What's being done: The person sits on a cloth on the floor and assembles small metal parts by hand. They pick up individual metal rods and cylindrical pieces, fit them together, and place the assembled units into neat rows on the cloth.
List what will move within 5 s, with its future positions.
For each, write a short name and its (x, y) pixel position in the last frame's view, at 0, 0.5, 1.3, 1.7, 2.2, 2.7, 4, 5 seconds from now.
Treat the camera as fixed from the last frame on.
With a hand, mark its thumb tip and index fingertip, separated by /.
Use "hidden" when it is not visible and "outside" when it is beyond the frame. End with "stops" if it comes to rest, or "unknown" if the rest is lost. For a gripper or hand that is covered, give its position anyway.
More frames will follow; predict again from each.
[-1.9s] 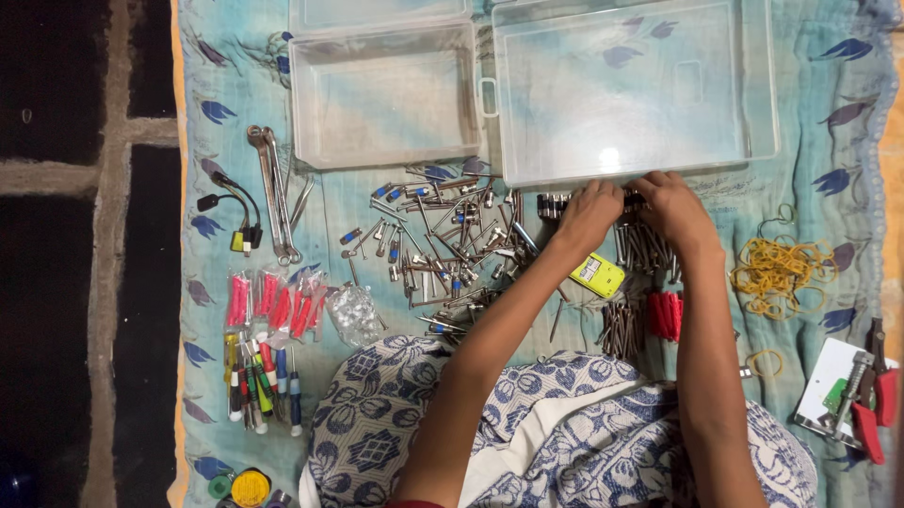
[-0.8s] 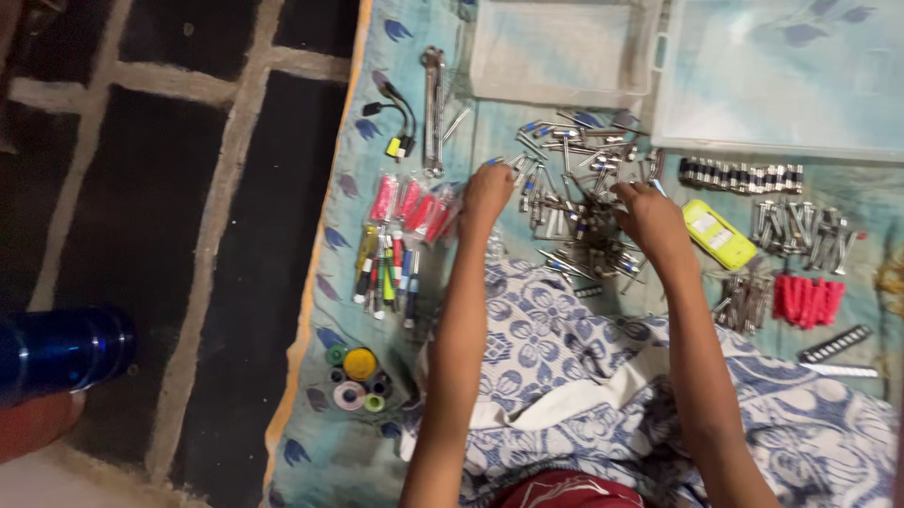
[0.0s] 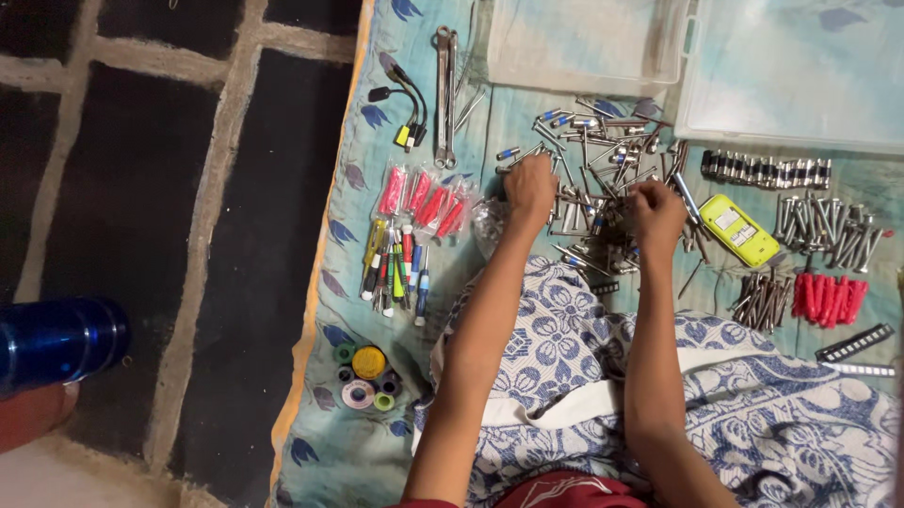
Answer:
left hand: (554, 178)/(545, 175) (552, 140)/(546, 132) (556, 135)/(546, 128) (562, 138)/(552, 129) (560, 139)/(557, 130) (571, 146)/(572, 144) (587, 129)/(579, 134) (704, 288)/(696, 277)
right hand: (635, 193)/(633, 189) (605, 215)/(611, 211) (619, 182)/(608, 181) (593, 142)/(591, 138) (592, 148)/(604, 143) (647, 168)/(645, 175) (660, 179)/(663, 177) (727, 260)/(692, 264)

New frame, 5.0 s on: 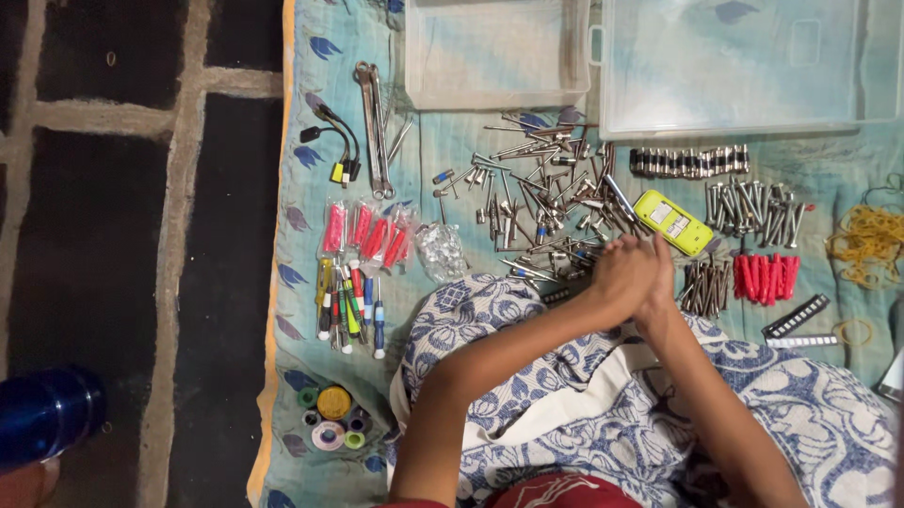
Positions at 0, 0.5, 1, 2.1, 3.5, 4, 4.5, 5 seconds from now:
bunch of blue-banded metal bits: hidden (643, 265) (595, 281) (600, 264) (827, 185) (789, 171) (826, 175) (837, 180)
left hand: (643, 262)/(635, 252) (579, 224)/(577, 224) (547, 232)/(537, 229) (534, 282)/(534, 274) (751, 203)/(741, 210) (801, 181)/(775, 190) (829, 166)/(802, 165) (841, 192)/(831, 160)
right hand: (661, 231)/(629, 241) (664, 239)/(638, 243) (577, 284)/(579, 287) (614, 270)/(609, 272) (819, 184)/(821, 188) (798, 172)/(799, 184) (853, 161)/(849, 165) (856, 166)/(849, 161)

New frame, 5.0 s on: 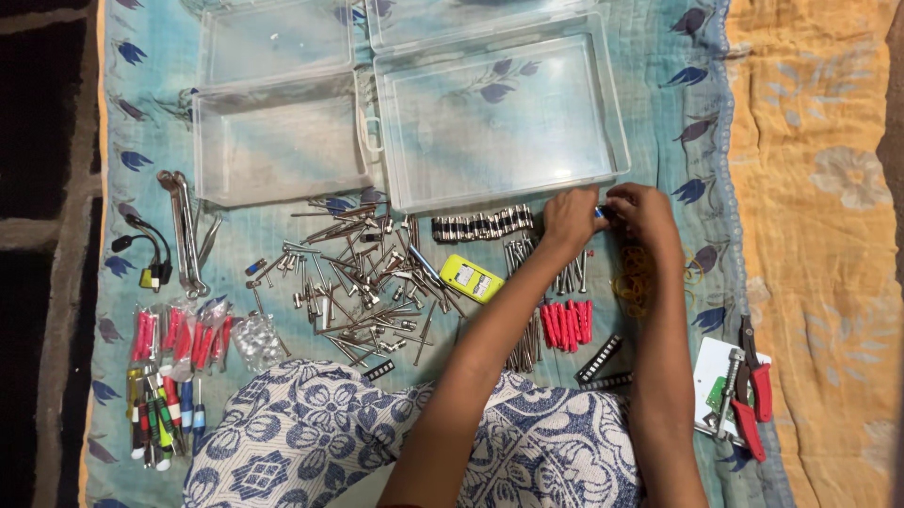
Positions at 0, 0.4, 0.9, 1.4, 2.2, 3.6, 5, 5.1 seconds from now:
bunch of blue-banded metal bits: (602, 213) (616, 206) (625, 200) (620, 192) (615, 190) (574, 201) stops
left hand: (605, 224)/(592, 197) (617, 224)/(603, 200) (613, 206)/(611, 206) (609, 218)/(607, 199) (606, 217)/(605, 192) (547, 218)/(547, 206) (567, 227)/(564, 200) (569, 231)/(560, 203)
right hand: (611, 200)/(610, 196) (629, 182)/(633, 179) (625, 208)/(626, 187) (617, 199)/(627, 178) (618, 194)/(626, 183) (585, 200)/(585, 188) (570, 206)/(577, 190) (573, 206)/(580, 190)

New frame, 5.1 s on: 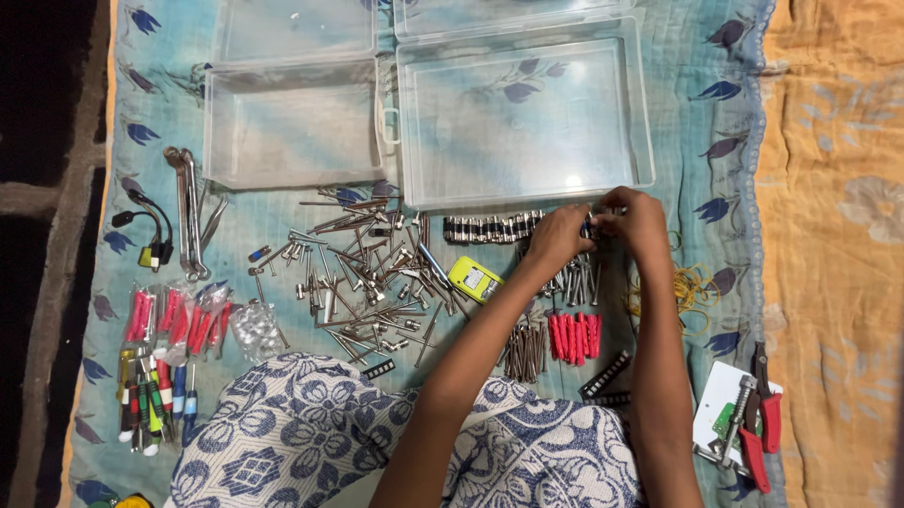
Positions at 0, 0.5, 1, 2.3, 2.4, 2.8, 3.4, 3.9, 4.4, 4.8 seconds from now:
bunch of blue-banded metal bits: (596, 219) (595, 224) (596, 224) (603, 235) stops
bunch of silver metal sockets: hidden hidden hidden hidden hidden (408, 270) hidden hidden (431, 322) (449, 326)
left hand: (590, 247)/(583, 217) (595, 243)/(587, 214) (592, 243)/(582, 220) (392, 259)/(382, 235) (331, 249)/(324, 238) (357, 279)/(362, 276) (393, 310)/(398, 312) (395, 321)/(400, 320) (426, 336)/(427, 336) (412, 328)/(417, 320)
right hand: (596, 222)/(605, 206) (605, 227)/(606, 206) (611, 227)/(610, 204) (501, 242)/(504, 231) (472, 257)/(466, 243) (420, 290)/(420, 278) (389, 355)/(384, 343) (406, 335)/(410, 327) (434, 318)/(430, 315) (457, 308)/(449, 318)

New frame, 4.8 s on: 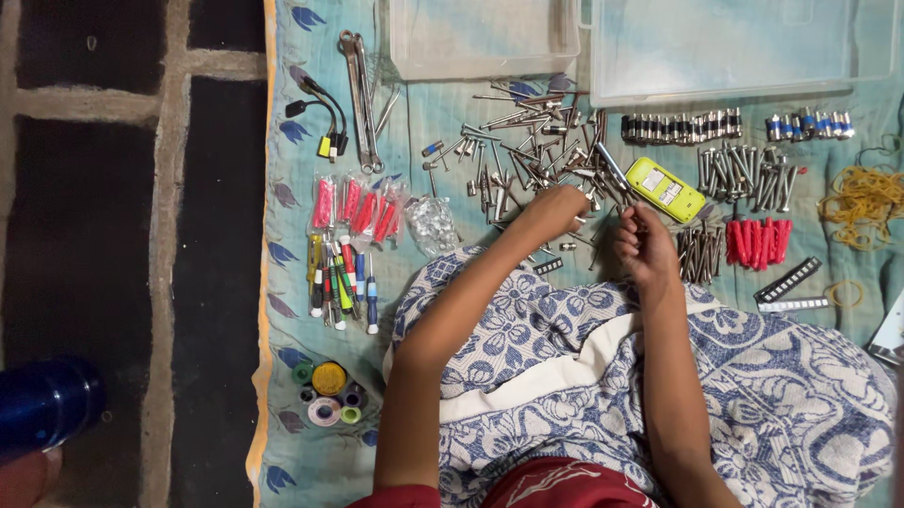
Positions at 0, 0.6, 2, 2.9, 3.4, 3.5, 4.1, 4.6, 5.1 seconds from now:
bunch of silver metal sockets: (630, 223) hidden (576, 187) (578, 172) (576, 174) (581, 171) (581, 240) (581, 242) (579, 228)
left hand: (576, 230)/(579, 222) (580, 221)/(582, 222) (523, 157)/(518, 148) (533, 196)/(538, 185) (532, 202)/(536, 193) (530, 202)/(531, 191) (580, 251)/(584, 228) (559, 244)/(576, 219) (475, 189)/(464, 183)
right hand: (641, 205)/(632, 215) (607, 193)/(606, 189) (595, 189)/(603, 194) (575, 172)/(585, 162) (576, 171)/(585, 162) (584, 168)/(594, 162) (598, 221)/(584, 215) (595, 221)/(583, 217) (588, 200)/(582, 205)

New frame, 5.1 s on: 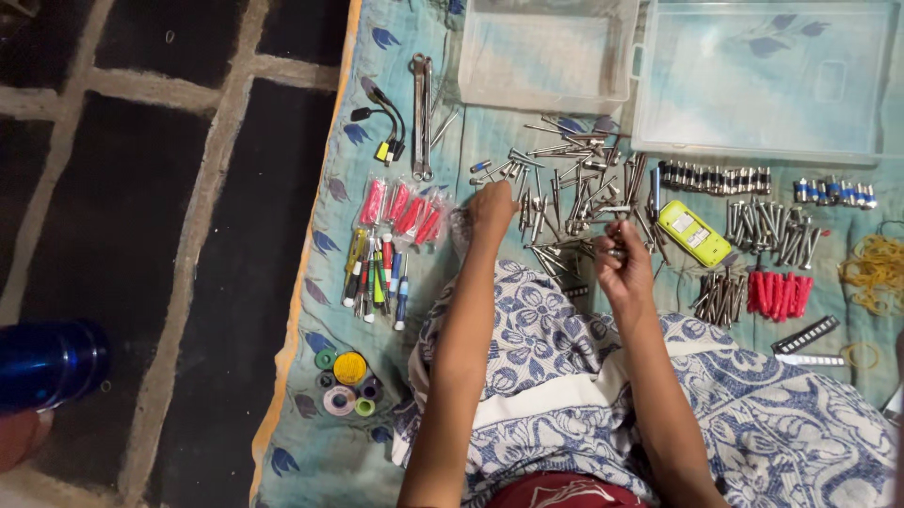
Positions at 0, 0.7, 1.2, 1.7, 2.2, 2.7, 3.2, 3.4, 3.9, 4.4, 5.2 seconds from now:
bunch of silver metal sockets: (616, 248) (616, 251) (608, 229) (601, 209) (673, 253) (660, 267) (605, 230) (582, 214) (525, 176) (530, 176) (513, 164)
left hand: (516, 206)/(506, 200) (566, 202)/(564, 202) (576, 236)/(575, 223) (572, 228)/(571, 227) (652, 248)/(658, 238) (657, 283)/(665, 263) (594, 191)/(628, 181) (556, 175)/(581, 162) (512, 147)/(522, 159) (525, 142)/(530, 159) (504, 137)/(516, 149)
right hand: (627, 224)/(621, 228) (627, 231)/(619, 229) (591, 216)/(597, 214) (596, 209)/(594, 214) (684, 248)/(667, 249) (667, 260)/(653, 252) (617, 199)/(598, 195) (580, 173)/(568, 167) (626, 151)/(629, 146) (618, 160)/(631, 143) (566, 203)/(562, 183)

